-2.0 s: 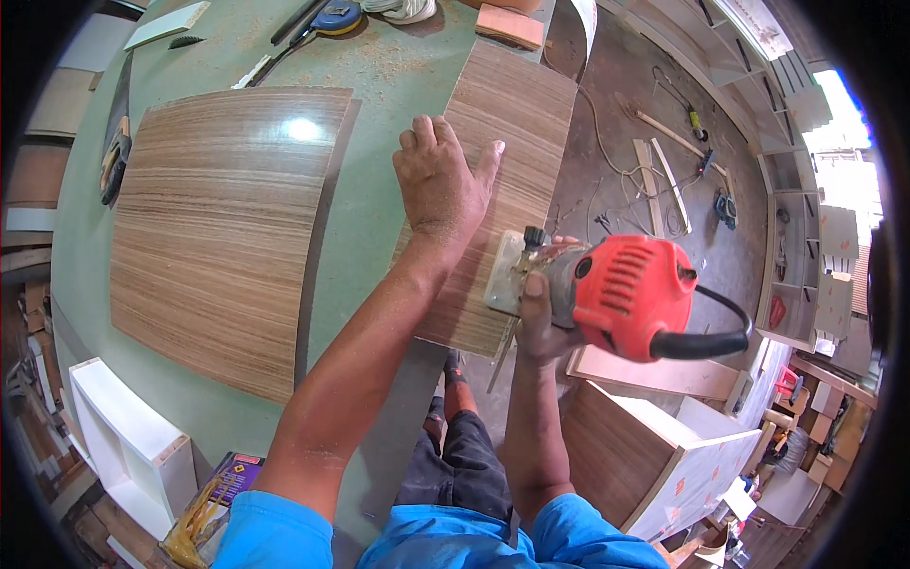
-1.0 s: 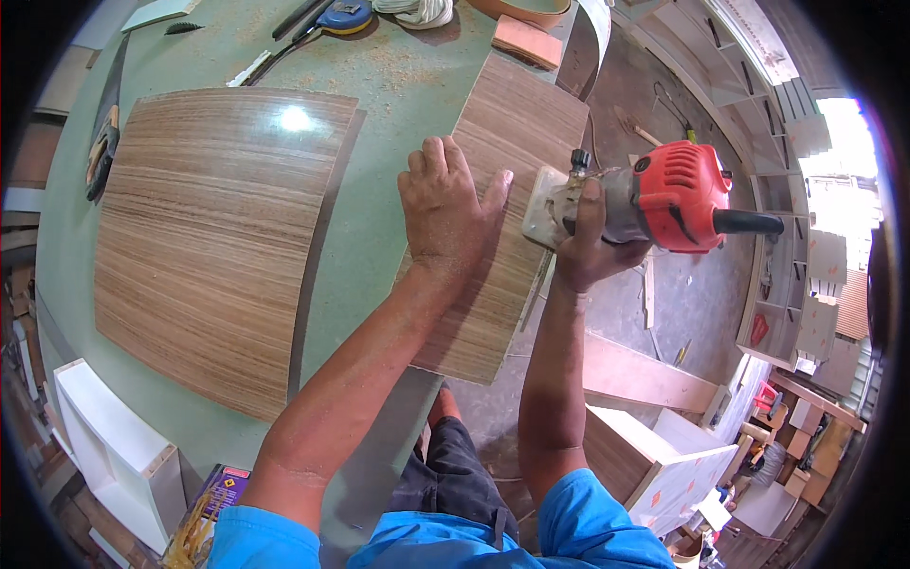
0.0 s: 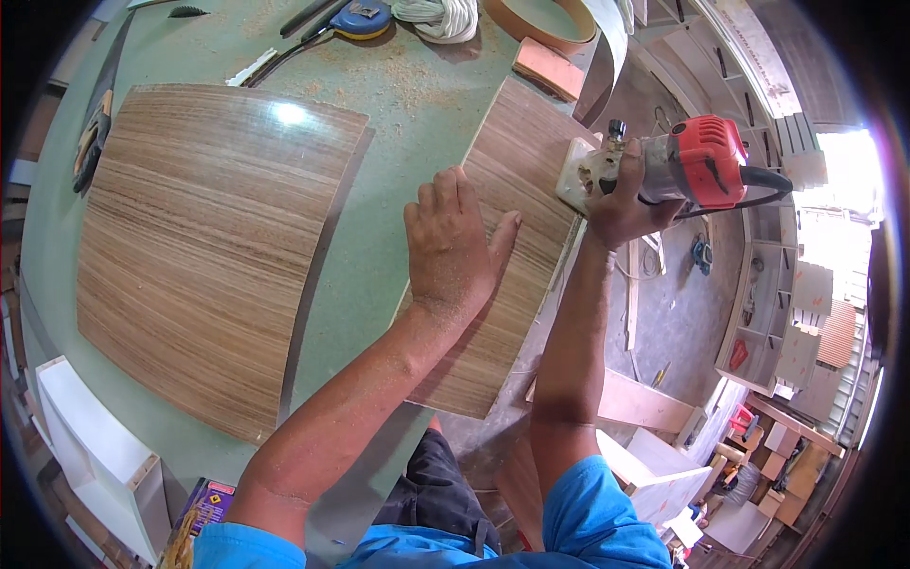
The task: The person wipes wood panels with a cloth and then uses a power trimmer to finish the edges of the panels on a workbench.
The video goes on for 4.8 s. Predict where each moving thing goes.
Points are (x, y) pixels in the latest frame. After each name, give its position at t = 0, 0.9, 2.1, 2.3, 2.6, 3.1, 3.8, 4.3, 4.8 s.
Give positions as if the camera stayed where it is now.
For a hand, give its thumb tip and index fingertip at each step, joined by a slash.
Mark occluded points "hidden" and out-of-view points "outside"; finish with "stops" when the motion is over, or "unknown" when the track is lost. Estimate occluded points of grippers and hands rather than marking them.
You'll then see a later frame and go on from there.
red power trimmer: (680, 165) (687, 119) (678, 389) (667, 394) (642, 399) (589, 410) (604, 413) (626, 373) (661, 303)
narrow wood panel: (495, 248) (507, 242) (464, 221) (439, 216) (386, 236) (378, 230) (375, 240) stops
left hand: (515, 220)/(460, 171) (515, 221)/(462, 172) (532, 284)/(541, 172) (445, 316)/(547, 235) (399, 331)/(494, 242) (517, 210)/(486, 211) (520, 214)/(491, 214) stops
right hand: (634, 146)/(677, 151) (639, 102)/(679, 108) (654, 383)/(669, 374) (639, 394)/(656, 380) (606, 406)/(629, 377) (530, 407)/(566, 355) (546, 390)/(588, 342) (560, 357)/(610, 306) (597, 287)/(629, 261)

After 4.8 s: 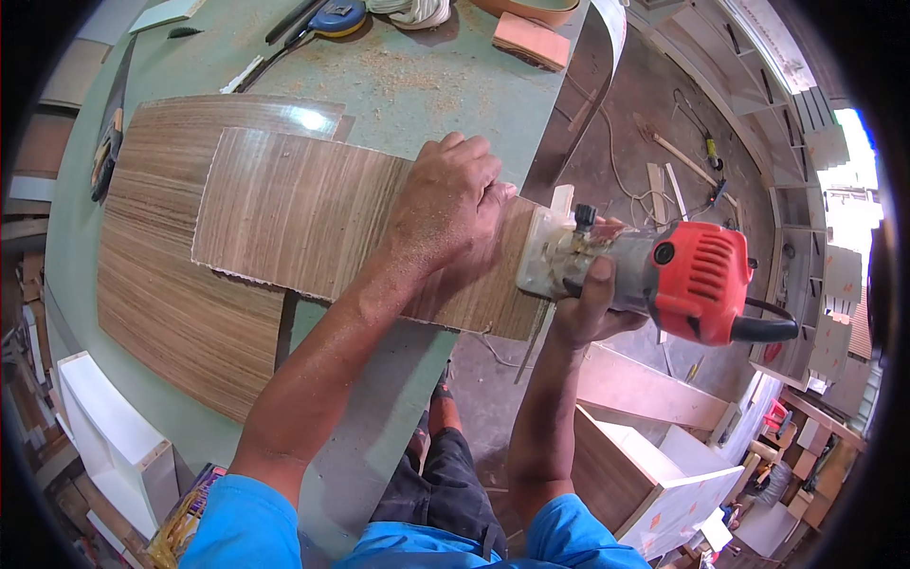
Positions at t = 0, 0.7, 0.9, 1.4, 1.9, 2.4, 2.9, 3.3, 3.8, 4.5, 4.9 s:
red power trimmer: (671, 275) (682, 234) (683, 229) (689, 233) (691, 405) (679, 405) (687, 413) (690, 442) (665, 468) (528, 532) (498, 562)
narrow wood panel: (370, 228) (371, 228) (371, 230) (368, 228) (346, 209) outside (385, 20) stops
large wood panel: (188, 263) (188, 263) (188, 263) (188, 263) (188, 263) (188, 263) (211, 229) (255, 242) (393, 265) (387, 254) (395, 256)
left hand: (507, 191)/(482, 189) (512, 191)/(486, 188) (512, 191)/(486, 188) (515, 194)/(481, 188) (529, 217)/(459, 181) outside (206, 337)/(210, 361) (313, 358)/(295, 361) (404, 412)/(390, 425) (434, 133)/(415, 91) (456, 107)/(434, 57)
right hand: (593, 258)/(633, 231) (622, 214)/(661, 194) (626, 210)/(665, 191) (617, 231)/(653, 207) (669, 402)/(680, 389) (660, 406)/(665, 391) (667, 420)/(661, 404) (669, 448)/(667, 434) (638, 477)/(648, 458) (470, 517)/(528, 491) (439, 529)/(528, 520)

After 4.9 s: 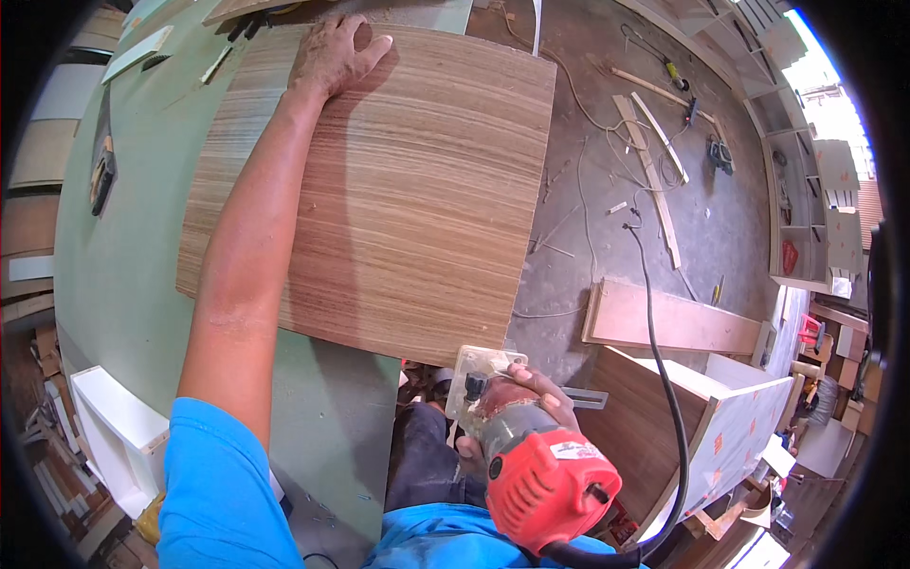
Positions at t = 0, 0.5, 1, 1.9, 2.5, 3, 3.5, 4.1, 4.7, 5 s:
red power trimmer: (537, 469) (549, 453) (575, 419) (638, 222) (638, 123) (634, 81) (624, 41) (618, 15) (614, 3) outside
large wood panel: (370, 192) (370, 187) (373, 185) (373, 186) (373, 179) (373, 177) (370, 174) (369, 169) stops
right hand: (456, 444)/(557, 392) (459, 434)/(561, 375) (475, 401)/(574, 339) (548, 212)/(600, 180) (571, 120)/(611, 101) (573, 82)/(617, 70) (569, 41)/(611, 36) (565, 15)/(608, 12) (563, 3)/outside (562, 0)/outside

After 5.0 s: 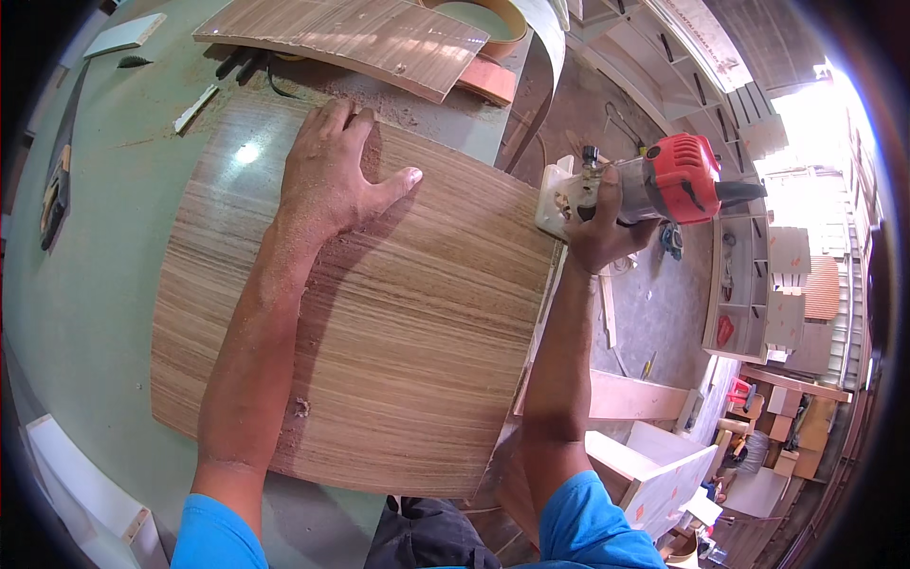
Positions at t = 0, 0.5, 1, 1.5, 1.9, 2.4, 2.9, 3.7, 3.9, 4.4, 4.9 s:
red power trimmer: (658, 185) (651, 182) (675, 408) (683, 461) (618, 480) (568, 504) (509, 537) (531, 551) (535, 540) (555, 507) (585, 447)
large wood panel: (361, 299) (359, 301) (326, 298) (344, 350) (304, 346) (338, 292) (346, 275) (351, 284) stops
left hand: (410, 174)/(364, 110) (398, 172)/(364, 111) (549, 232)/(530, 184) (459, 487)/(486, 468) (229, 348)/(164, 341) (235, 282)/(164, 301) (231, 185)/(182, 192) (233, 175)/(191, 188) (232, 179)/(194, 193) stops
right hand: (614, 173)/(651, 171) (606, 180)/(647, 179) (651, 403)/(663, 394) (663, 459)/(676, 443) (591, 490)/(612, 470) (518, 504)/(554, 487) (463, 528)/(510, 491) (468, 536)/(537, 498) (471, 528)/(536, 487) (479, 493)/(548, 449) (507, 444)/(554, 393)

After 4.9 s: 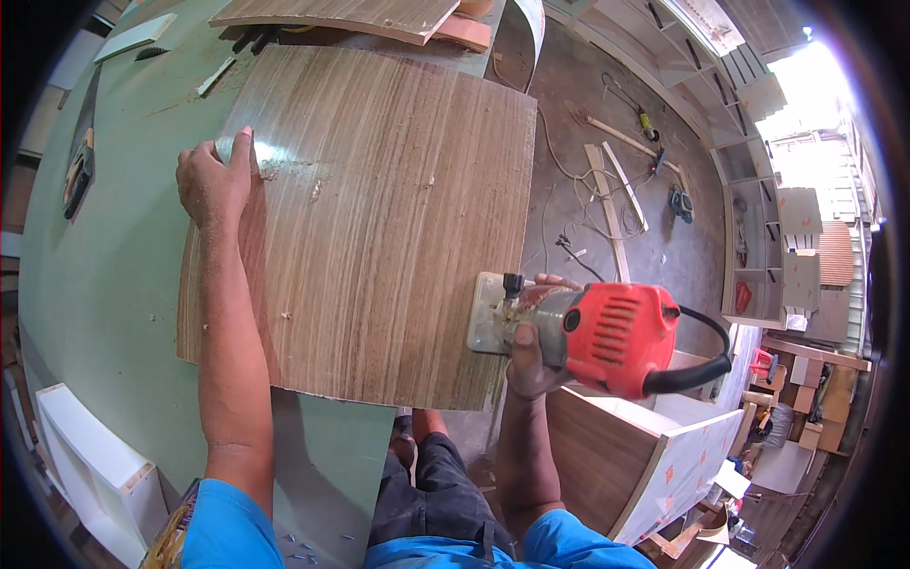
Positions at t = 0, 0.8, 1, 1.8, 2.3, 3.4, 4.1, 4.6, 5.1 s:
red power trimmer: (597, 333) (615, 210) (616, 181) (609, 103) (603, 77) (597, 48) (622, 72) (707, 319) (713, 374)
large wood panel: (361, 223) (361, 222) (361, 221) (360, 219) (359, 216) (361, 211) (356, 215) (329, 223) (347, 250)
left hand: (250, 131)/(216, 151) (249, 134)/(216, 155) (249, 136)/(215, 155) (247, 141)/(213, 157) (246, 141)/(209, 159) (241, 144)/(208, 159) (221, 139)/(191, 150) (522, 131)/(507, 98) (486, 395)/(519, 382)
right hand: (513, 328)/(557, 283) (554, 205)/(601, 186) (549, 180)/(594, 166) (555, 102)/(601, 94) (553, 74)/(599, 69) (554, 47)/(592, 42) (579, 69)/(619, 67) (683, 309)/(695, 304) (686, 366)/(699, 352)

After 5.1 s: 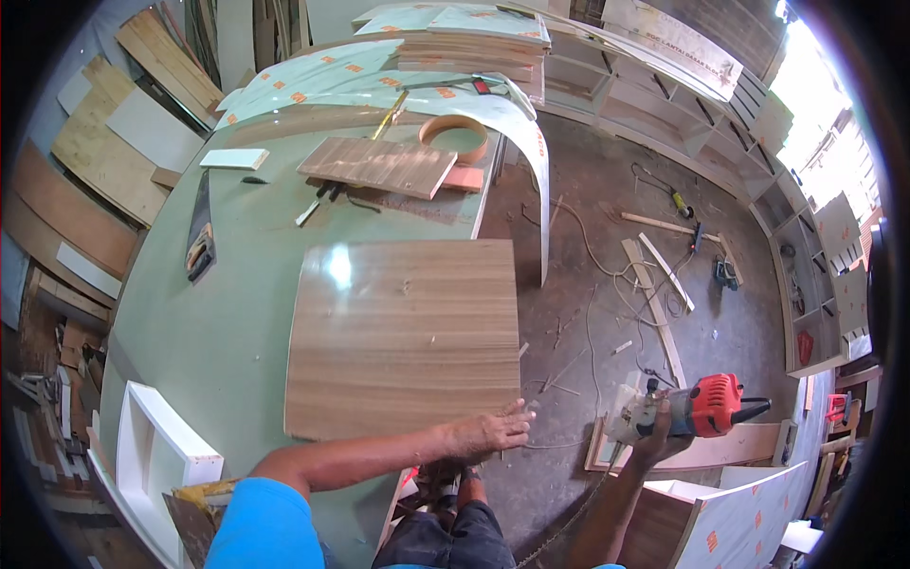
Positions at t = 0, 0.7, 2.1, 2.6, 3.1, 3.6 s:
red power trimmer: (694, 410) (570, 463) (543, 444) (556, 395) (562, 342) (559, 294)
large wood panel: (404, 341) (413, 321) (410, 339) stops
left hand: (496, 445)/(521, 435) (318, 272)/(286, 271) (325, 249)/(303, 260) stops
right hand: (660, 406)/(679, 394) (521, 466)/(555, 437) (518, 421)/(534, 397) (502, 388)/(538, 359) (505, 345)/(542, 320) (514, 303)/(548, 282)

